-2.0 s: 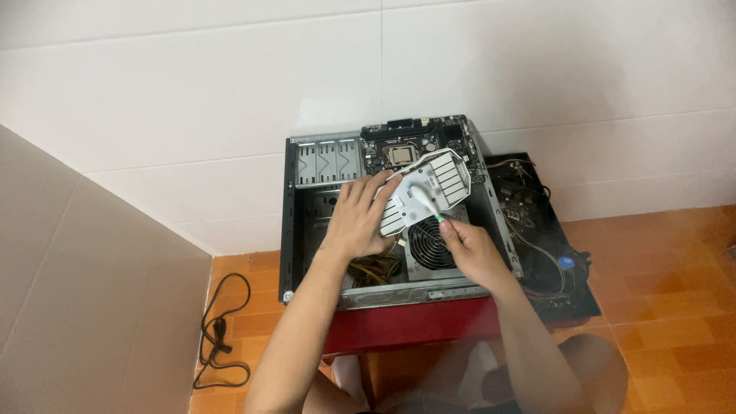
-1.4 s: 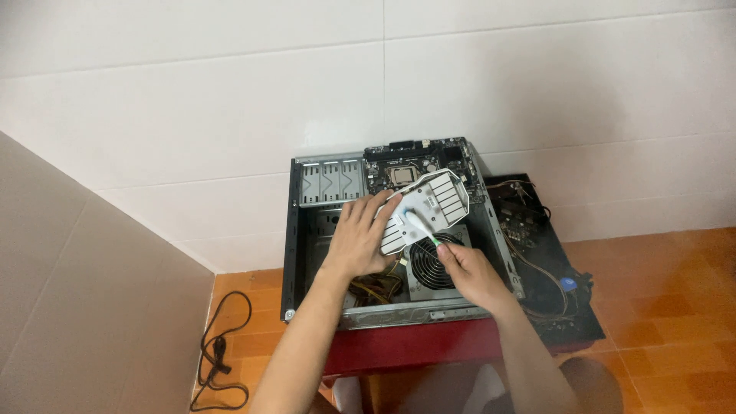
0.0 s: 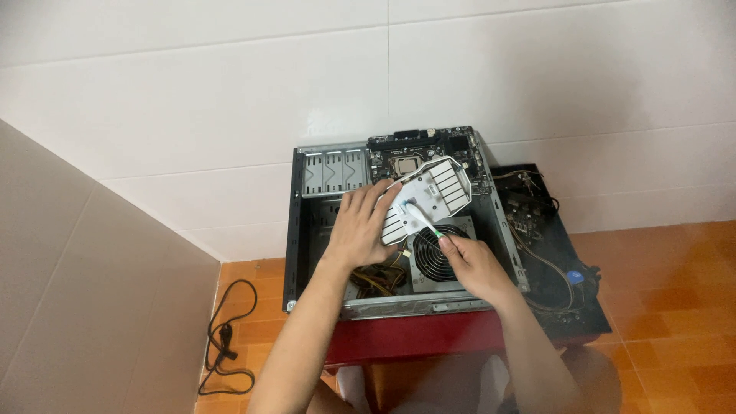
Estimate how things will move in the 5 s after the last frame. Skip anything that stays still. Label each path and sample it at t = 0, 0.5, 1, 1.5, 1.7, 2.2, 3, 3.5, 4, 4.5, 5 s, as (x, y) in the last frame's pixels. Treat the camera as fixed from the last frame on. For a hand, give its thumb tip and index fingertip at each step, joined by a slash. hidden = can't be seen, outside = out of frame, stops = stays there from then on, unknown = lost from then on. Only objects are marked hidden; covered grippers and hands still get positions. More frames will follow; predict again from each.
white and green toothbrush: (435, 230) (455, 213) (455, 214) (467, 211) (459, 213) (462, 211) (478, 208) (483, 205) (474, 210) stops
left hand: (390, 242)/(399, 182) (390, 242)/(399, 182) (389, 240)/(401, 183) (390, 242)/(403, 184) (390, 243)/(403, 183) (392, 243)/(406, 186) (393, 244)/(413, 192) (395, 242)/(407, 186) (389, 237)/(396, 180) stops
right hand: (446, 239)/(443, 266) (465, 227)/(458, 252) (465, 230)/(459, 253) (475, 224)/(467, 254) (467, 224)/(460, 251) (468, 220)/(460, 247) (482, 216)/(469, 243) (486, 215)/(473, 242) (480, 220)/(470, 247) stops

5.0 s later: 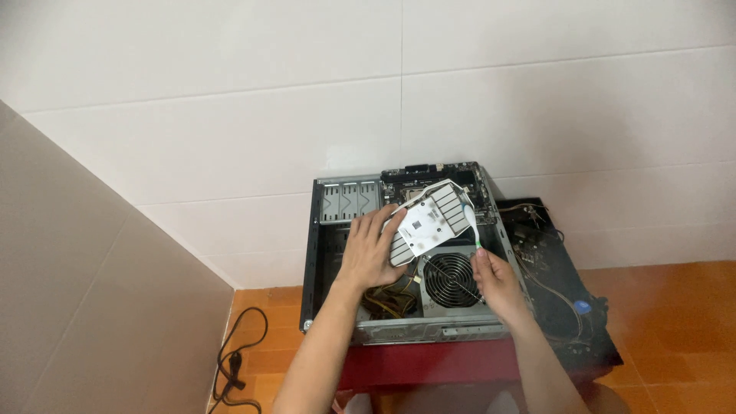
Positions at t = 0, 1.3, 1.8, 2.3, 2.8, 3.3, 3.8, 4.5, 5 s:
white and silver graphics card heatsink: (423, 225) (409, 216) (413, 219) (419, 226) (422, 227) (421, 227) (423, 228) (421, 226) (412, 217)
white and green toothbrush: (476, 237) (469, 240) (480, 236) (475, 236) (480, 234) (478, 234) (460, 242) (467, 240) (449, 253)
left hand: (400, 261)/(406, 207) (398, 260)/(386, 199) (396, 262)/(391, 201) (394, 264)/(402, 206) (395, 263)/(404, 209) (396, 263)/(404, 208) (395, 262)/(404, 209) (397, 264)/(401, 207) (398, 264)/(389, 201)
right hand: (483, 249)/(474, 275) (477, 250)/(469, 276) (486, 248)/(473, 272) (483, 247)/(472, 274) (486, 247)/(473, 272) (484, 246)/(474, 273) (469, 256)/(465, 281) (473, 253)/(468, 279) (461, 262)/(459, 291)

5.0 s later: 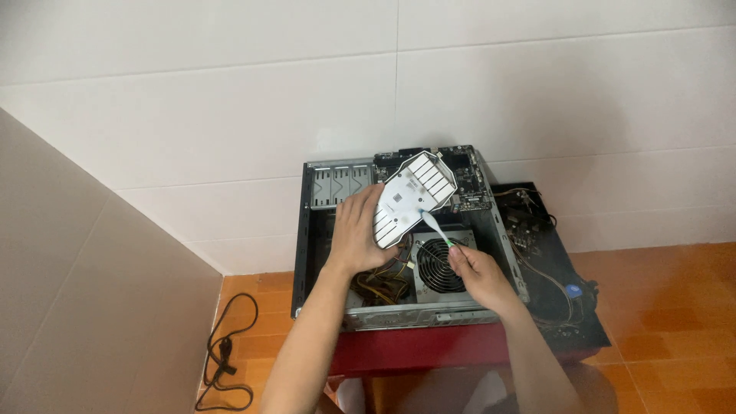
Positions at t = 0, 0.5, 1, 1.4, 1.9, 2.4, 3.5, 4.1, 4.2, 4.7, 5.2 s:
white and silver graphics card heatsink: (407, 200) (409, 201) (409, 201) (414, 207) (416, 208) (417, 209) (419, 207) (418, 207) (419, 208) (427, 215) (426, 215)
white and green toothbrush: (444, 237) (439, 241) (433, 243) (449, 235) (456, 227) (454, 226) (453, 227) (466, 221) (472, 218) stops
left hand: (393, 248)/(384, 184) (393, 251)/(386, 185) (394, 250)/(386, 185) (392, 249)/(394, 187) (391, 245)/(398, 188) (391, 246)/(398, 190) (392, 243)/(400, 188) (393, 241)/(399, 188) (392, 241)/(400, 189) (393, 242)/(414, 198) (391, 242)/(415, 200)
right hand: (456, 245)/(454, 274) (452, 249)/(451, 276) (449, 251)/(448, 277) (459, 244)/(454, 270) (464, 239)/(457, 265) (464, 243)/(458, 267) (462, 242)/(457, 268) (475, 232)/(466, 260) stops

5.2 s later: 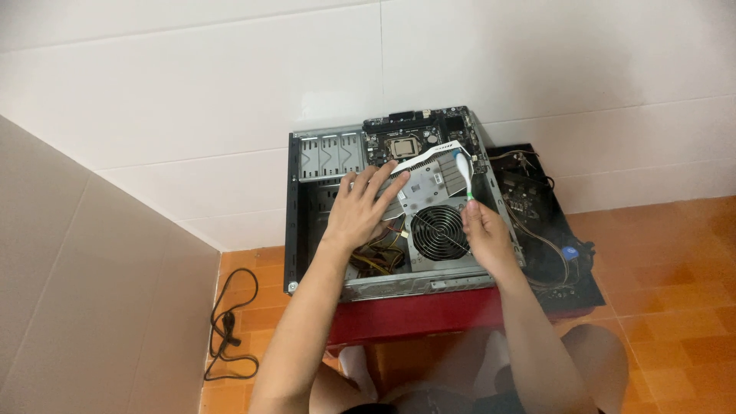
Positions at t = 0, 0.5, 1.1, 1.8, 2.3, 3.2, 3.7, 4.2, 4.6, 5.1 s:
white and silver graphics card heatsink: (420, 187) (413, 180) (402, 171) (405, 172) (407, 175) stops
white and green toothbrush: (469, 189) (457, 194) (462, 193) (478, 188) (471, 190) (444, 206) (437, 214) (450, 199) (437, 211) (418, 229)
left hand: (385, 217)/(407, 172) (387, 216)/(391, 161) (386, 217)/(376, 154) (388, 219)/(377, 157) (387, 216)/(383, 159) (385, 215)/(388, 160) stops
right hand: (473, 200)/(463, 228) (464, 206)/(458, 235) (471, 205)/(463, 233) (481, 201)/(468, 228) (478, 203)/(467, 230) (452, 214)/(451, 243) (446, 219)/(445, 247) (459, 212)/(454, 240) (449, 220)/(450, 248) (433, 235)/(438, 258)

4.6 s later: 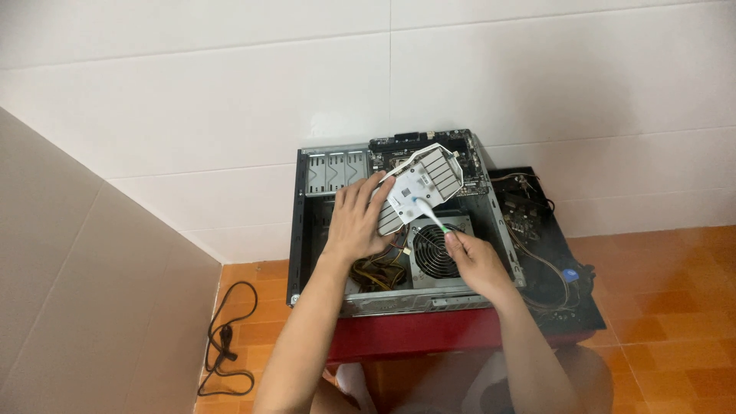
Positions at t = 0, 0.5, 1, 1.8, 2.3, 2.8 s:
white and green toothbrush: (440, 225) (421, 243) (426, 237) (440, 229) (454, 217) (471, 211)
left hand: (390, 228)/(393, 175) (390, 231)/(395, 176) (394, 236)/(386, 172) (390, 234)/(386, 172) (390, 233)/(403, 183) (392, 229)/(406, 186)
right hand: (452, 235)/(452, 263) (436, 249)/(440, 272) (439, 244)/(443, 269) (450, 237)/(449, 262) (462, 229)/(457, 255) (477, 222)/(465, 250)

